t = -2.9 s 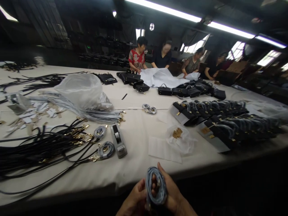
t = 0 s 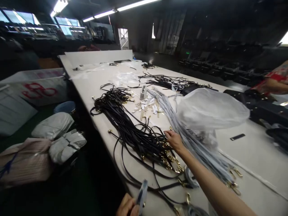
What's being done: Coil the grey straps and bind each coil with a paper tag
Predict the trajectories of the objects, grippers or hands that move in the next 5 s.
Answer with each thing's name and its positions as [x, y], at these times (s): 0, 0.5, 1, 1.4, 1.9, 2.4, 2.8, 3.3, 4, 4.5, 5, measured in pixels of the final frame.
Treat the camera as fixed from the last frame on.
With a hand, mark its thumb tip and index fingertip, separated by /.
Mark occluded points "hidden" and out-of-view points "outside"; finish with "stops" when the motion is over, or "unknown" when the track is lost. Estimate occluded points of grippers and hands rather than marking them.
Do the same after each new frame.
grey strap with gold clasps: hidden hidden [157, 183] outside hidden outside outside hidden hidden outside outside
paper tag strip: hidden hidden [175, 132] outside hidden outside outside outside outside outside outside
right hand: [166, 132]/[163, 133] [150, 125]/[152, 125] [179, 136]/[182, 139] outside unknown

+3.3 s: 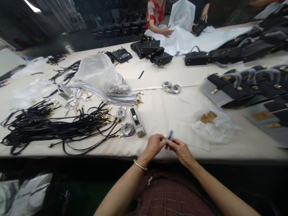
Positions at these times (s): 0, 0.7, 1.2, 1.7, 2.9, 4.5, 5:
grey strap with gold clasps: [169, 138] [168, 136] [139, 137] [121, 137] [136, 132] hidden hidden
paper tag strip: [167, 141] [162, 137] [137, 141] [120, 139] [135, 134] hidden hidden
left hand: [164, 141]/[166, 143] [159, 145]/[162, 134] [138, 146]/[138, 140] [120, 140]/[121, 139] [136, 137]/[135, 134] [111, 143]/[111, 136] [89, 122]/[91, 118]
right hand: [169, 141]/[168, 142] [164, 140]/[163, 142] [138, 141]/[139, 143] [132, 130]/[134, 132] [135, 137]/[139, 142] unknown

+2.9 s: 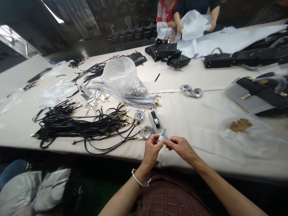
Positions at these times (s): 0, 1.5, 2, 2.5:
left hand: [164, 141]/[161, 138] [133, 145]/[133, 138] [109, 122]/[111, 118] [117, 110]/[117, 110]

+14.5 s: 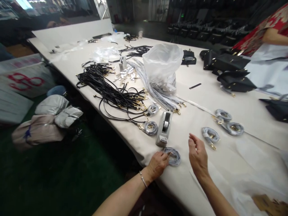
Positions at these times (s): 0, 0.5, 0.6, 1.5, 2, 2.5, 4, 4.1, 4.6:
grey strap with gold clasps: [172, 157] [173, 159] [172, 160] [143, 132] [128, 118] [145, 124] [157, 138] [158, 140] [159, 144]
paper tag strip: hidden hidden hidden hidden [139, 120] [146, 129] [150, 139] [151, 141] [153, 146]
right hand: [188, 142]/[188, 136] [182, 144]/[182, 141] [185, 141]/[185, 140] [150, 102]/[153, 102] [142, 119]/[144, 123] [141, 129]/[142, 127] [151, 140]/[151, 143] [151, 141]/[151, 145] [153, 147]/[150, 148]

